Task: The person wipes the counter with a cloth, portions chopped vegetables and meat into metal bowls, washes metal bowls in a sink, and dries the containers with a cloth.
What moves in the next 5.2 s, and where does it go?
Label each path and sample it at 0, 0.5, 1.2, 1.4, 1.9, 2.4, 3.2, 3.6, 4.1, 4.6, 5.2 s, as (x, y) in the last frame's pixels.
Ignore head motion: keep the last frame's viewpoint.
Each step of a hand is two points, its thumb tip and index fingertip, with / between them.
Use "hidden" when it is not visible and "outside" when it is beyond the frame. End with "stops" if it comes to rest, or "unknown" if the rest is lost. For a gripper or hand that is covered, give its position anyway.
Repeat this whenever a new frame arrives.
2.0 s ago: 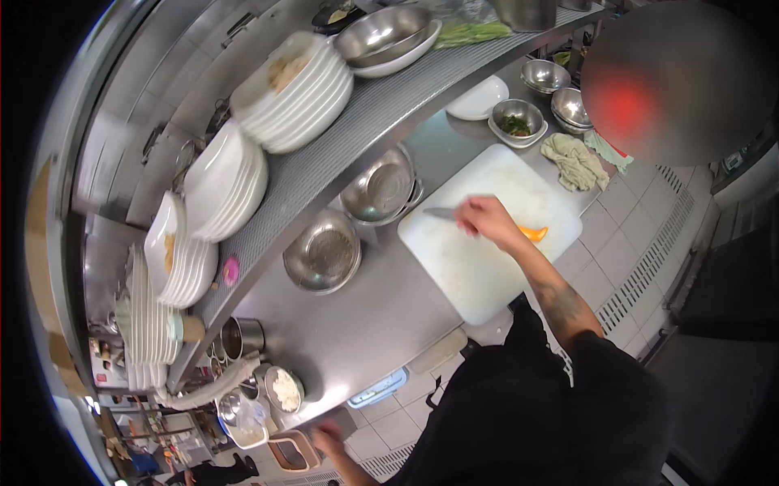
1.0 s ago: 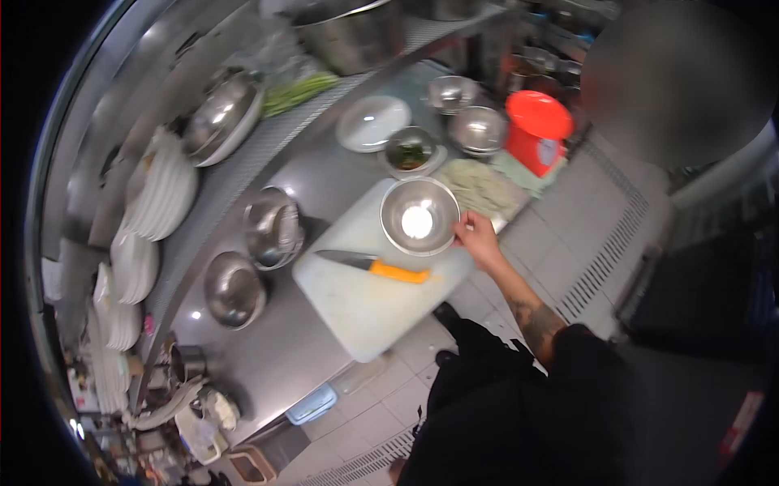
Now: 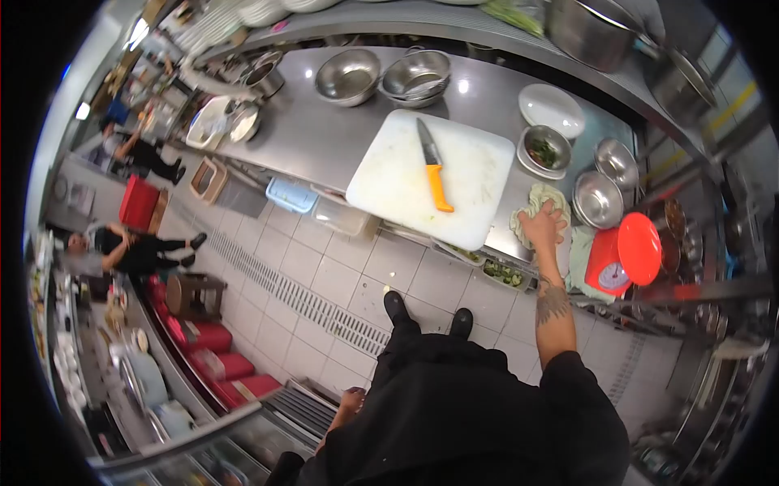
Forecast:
pale green cloth: (543, 213) (521, 280) (301, 145) (293, 145) (327, 59) (298, 69) (313, 140) (363, 98) (342, 183) (324, 287) (495, 112)
wide steel strainer bowl: (348, 77) (348, 77) (348, 77) (348, 77) (348, 77) (348, 77) (341, 79) (297, 80) (268, 90) (341, 79) (341, 79)
left hand: (364, 389)/(367, 390) (362, 370)/(366, 371) (294, 335)/(298, 336) (277, 337)/(282, 339) (236, 239)/(240, 241) (252, 285)/(256, 290) (312, 88)/(318, 92) (288, 70)/(292, 68) (251, 112)/(244, 112) (323, 95)/(331, 99) (397, 94)/(406, 93)
right hand: (522, 216)/(550, 201) (535, 284)/(531, 273) (293, 153)/(307, 134) (286, 156)/(303, 138) (320, 62)/(336, 54) (296, 80)/(295, 69) (300, 151)/(312, 138) (335, 85)/(346, 79) (380, 71)/(396, 70) (328, 288)/(338, 291) (464, 104)/(479, 110)

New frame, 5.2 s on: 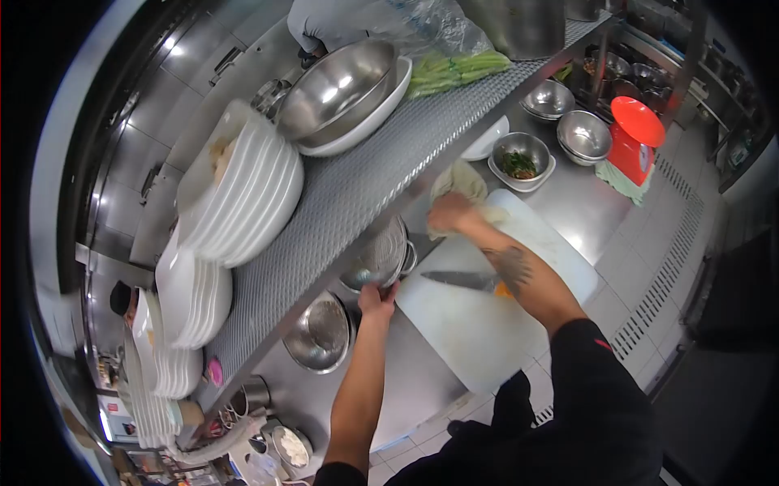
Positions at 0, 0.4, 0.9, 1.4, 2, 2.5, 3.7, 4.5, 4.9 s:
pale green cloth: (460, 188) (429, 218) (394, 251) (379, 326) (509, 451) (377, 412) (380, 448) (364, 396) (392, 391)
steel colander with handles: (377, 259) (372, 250) (365, 240) (358, 231) (360, 239) stops
left hand: (375, 281)/(377, 271) (328, 296)/(332, 294) (287, 262)/(298, 254) (351, 244)/(362, 241) (349, 454)/(355, 453) (382, 438)/(366, 414) (353, 451)/(353, 432) (389, 389)/(362, 384) (419, 392)/(393, 384)
right hand: (436, 215)/(445, 204) (402, 169)/(407, 158) (370, 274)/(361, 263) (383, 357)/(368, 348) (522, 452)/(513, 442) (392, 438)/(381, 423) (458, 483)/(468, 464) (580, 339)/(580, 331) (592, 230)/(597, 234)

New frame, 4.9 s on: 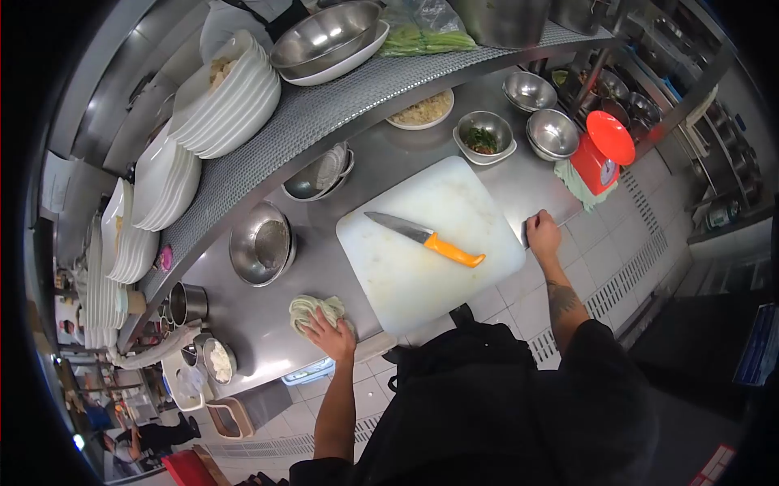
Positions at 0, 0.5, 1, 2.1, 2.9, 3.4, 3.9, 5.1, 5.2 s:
right hand: (533, 216)/(536, 221) (521, 216)/(524, 216) (519, 216)/(523, 215) (518, 220)/(521, 215) (525, 220)/(529, 218) stops

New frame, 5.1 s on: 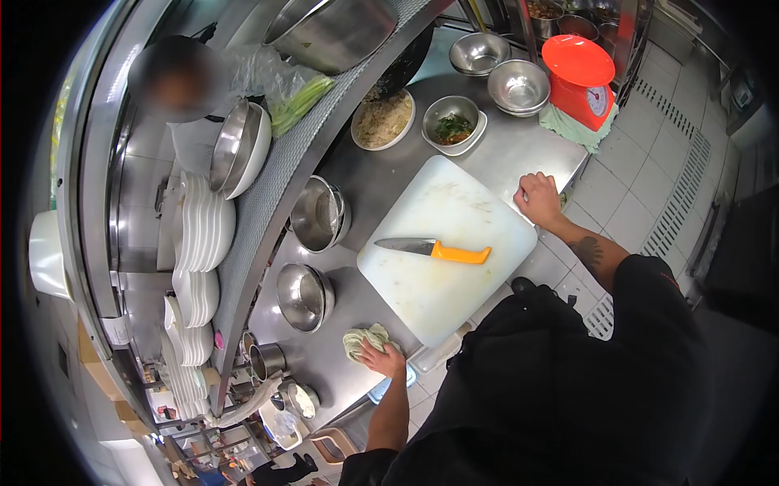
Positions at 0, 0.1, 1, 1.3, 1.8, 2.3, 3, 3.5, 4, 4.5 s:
round white plate: (382, 119) (382, 119) (382, 119) (382, 119) (397, 127) (397, 130) (399, 396) outside outside outside
left hand: (385, 344)/(363, 339) (385, 344)/(363, 339) (385, 345)/(363, 339) (385, 344)/(363, 339) (389, 363)/(365, 361) (507, 421)/(509, 422) (448, 465)/(450, 462) outside outside outside

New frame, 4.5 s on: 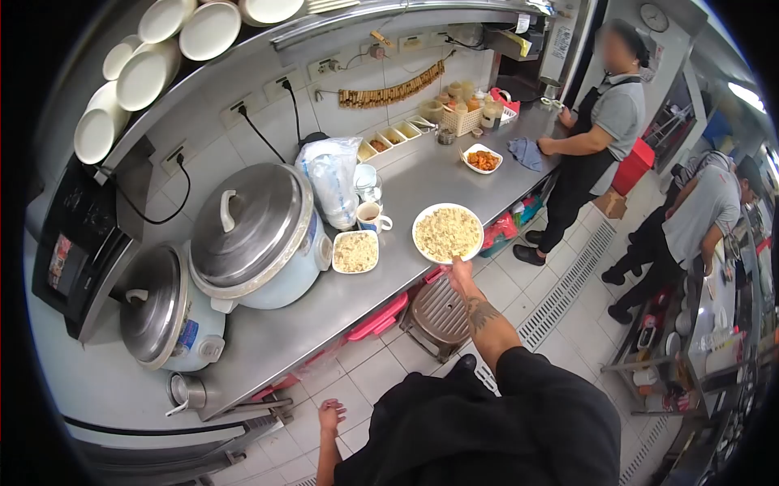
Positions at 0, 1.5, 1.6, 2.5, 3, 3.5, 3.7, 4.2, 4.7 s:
left hand: (336, 405)/(337, 401) (380, 466)/(383, 464) (371, 478)/(375, 474) unknown
right hand: (454, 252)/(453, 250) (296, 474)/(292, 472) outside outside unknown

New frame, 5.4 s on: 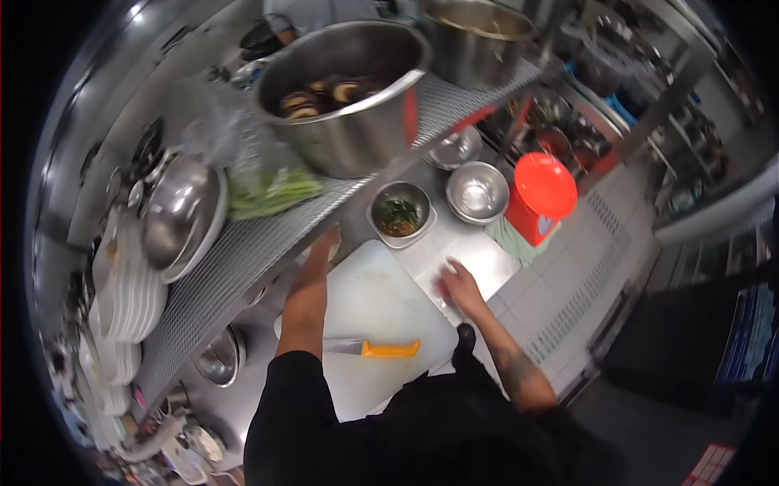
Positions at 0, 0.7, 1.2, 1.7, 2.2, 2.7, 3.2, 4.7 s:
pale green cloth: (326, 245) (367, 220) (457, 291) (454, 271) stops
steel bowl of chopped herbs on a white dish: (400, 214) (389, 170) stops
left hand: (339, 233)/(324, 229) (383, 222)/(364, 207) (464, 303)/(472, 285) (475, 282)/(463, 259) (596, 323)/(593, 313) (645, 246)/(641, 241) (587, 299)/(582, 304) (443, 205)/(435, 204)
right hand: (442, 272)/(447, 263) (399, 184)/(410, 183) (515, 401)/(518, 397) (514, 435)/(512, 437) (575, 335)/(572, 333) (630, 316)/(623, 313) (633, 305)/(628, 305) (631, 147)/(629, 146)

